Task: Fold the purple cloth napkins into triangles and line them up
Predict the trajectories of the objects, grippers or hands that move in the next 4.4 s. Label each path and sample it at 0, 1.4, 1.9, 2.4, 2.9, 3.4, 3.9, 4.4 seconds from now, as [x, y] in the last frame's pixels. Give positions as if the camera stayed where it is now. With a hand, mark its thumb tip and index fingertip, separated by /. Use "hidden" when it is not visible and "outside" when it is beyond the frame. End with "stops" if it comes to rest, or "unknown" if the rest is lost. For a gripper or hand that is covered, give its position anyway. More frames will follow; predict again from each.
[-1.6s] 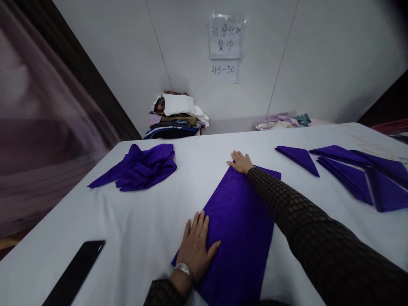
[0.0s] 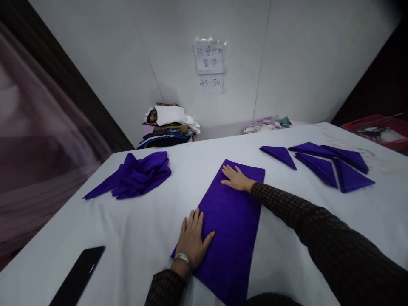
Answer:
purple cloth napkin: [227, 221] [232, 216] [240, 206] stops
left hand: [213, 232]/[203, 213] [211, 227]/[204, 211] [217, 226]/[213, 211] [221, 227]/[216, 210] [216, 222]/[211, 208] [208, 228]/[207, 214] [219, 226]/[210, 210] [219, 227]/[210, 211]
right hand: [222, 182]/[221, 170] [259, 166]/[258, 165] [252, 168]/[253, 159] [244, 297]/[227, 255] outside/[242, 292] [249, 295]/[234, 257] [210, 216]/[207, 199] [215, 179]/[215, 171]

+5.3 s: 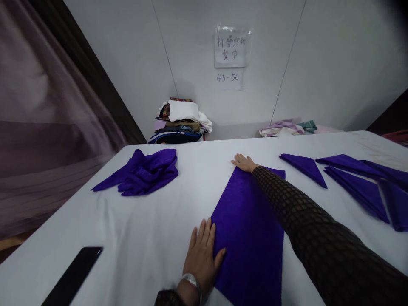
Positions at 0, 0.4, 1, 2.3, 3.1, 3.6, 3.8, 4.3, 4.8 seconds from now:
purple cloth napkin: [250, 228] [250, 228] [250, 228] [250, 228] [250, 228] [250, 228] [250, 228] [251, 229] [259, 257]
right hand: [232, 160]/[234, 155] [219, 226]/[212, 204] [233, 175]/[232, 166] [227, 206]/[224, 191] [227, 206]/[224, 191] [226, 206]/[223, 191] [238, 226]/[229, 206] outside/[259, 283] outside

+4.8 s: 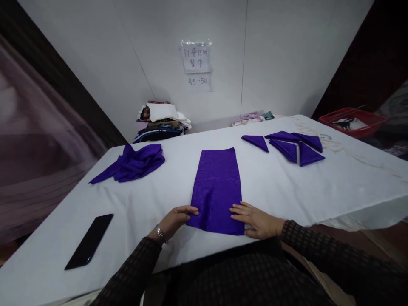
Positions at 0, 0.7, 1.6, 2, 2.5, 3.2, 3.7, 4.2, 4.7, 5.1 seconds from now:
left hand: [188, 218]/[197, 211] [196, 200]/[196, 199] [204, 174]/[202, 177] [205, 167]/[205, 169] [204, 166]/[204, 166] [204, 167]/[204, 166] stops
right hand: [246, 233]/[229, 217] [245, 234]/[229, 217] [241, 181]/[240, 182] [238, 170]/[236, 170] [238, 168]/[238, 165] [239, 167]/[240, 162] [240, 167]/[239, 161] [240, 167]/[239, 162] [218, 183]/[215, 173] [224, 178]/[225, 168]

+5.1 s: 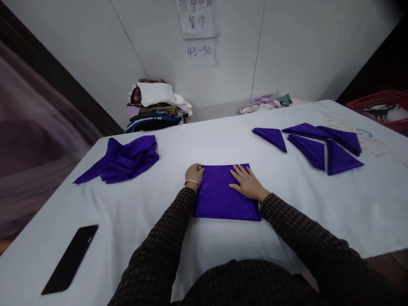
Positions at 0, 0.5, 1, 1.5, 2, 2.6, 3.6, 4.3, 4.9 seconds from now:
left hand: [202, 168]/[201, 165] [231, 206]/[223, 189] [220, 206]/[210, 191] [225, 209]/[219, 193] [225, 209]/[218, 192] [207, 178]/[202, 172] [203, 168]/[198, 167] [222, 209]/[217, 191] [223, 209]/[219, 191]

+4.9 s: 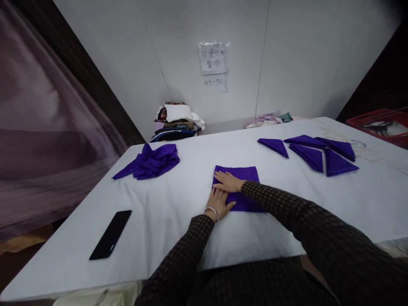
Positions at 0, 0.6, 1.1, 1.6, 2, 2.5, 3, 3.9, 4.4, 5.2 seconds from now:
left hand: [235, 202]/[231, 188] [236, 203]/[230, 189] [236, 203]/[231, 190] [236, 204]/[230, 189] [236, 205]/[230, 190] [236, 204]/[230, 189] [234, 202]/[230, 188] [246, 198]/[240, 186] [236, 204]/[229, 188] [215, 198]/[213, 188]
right hand: [214, 186]/[213, 177] [212, 178]/[213, 170] [206, 184]/[206, 174] [206, 173]/[208, 165] [208, 167]/[209, 160] [215, 163]/[217, 157] [231, 211]/[230, 193] [249, 223]/[242, 203] [249, 222]/[242, 204] [252, 222]/[244, 205]

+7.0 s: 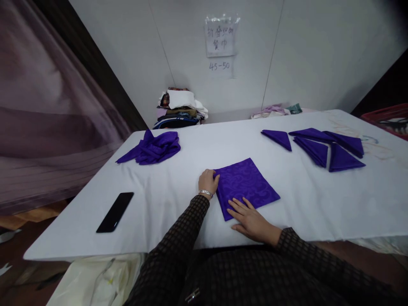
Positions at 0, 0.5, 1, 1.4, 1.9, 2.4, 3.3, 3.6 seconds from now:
left hand: [218, 175]/[216, 174] [231, 180]/[225, 169] [237, 184]/[230, 171] unknown

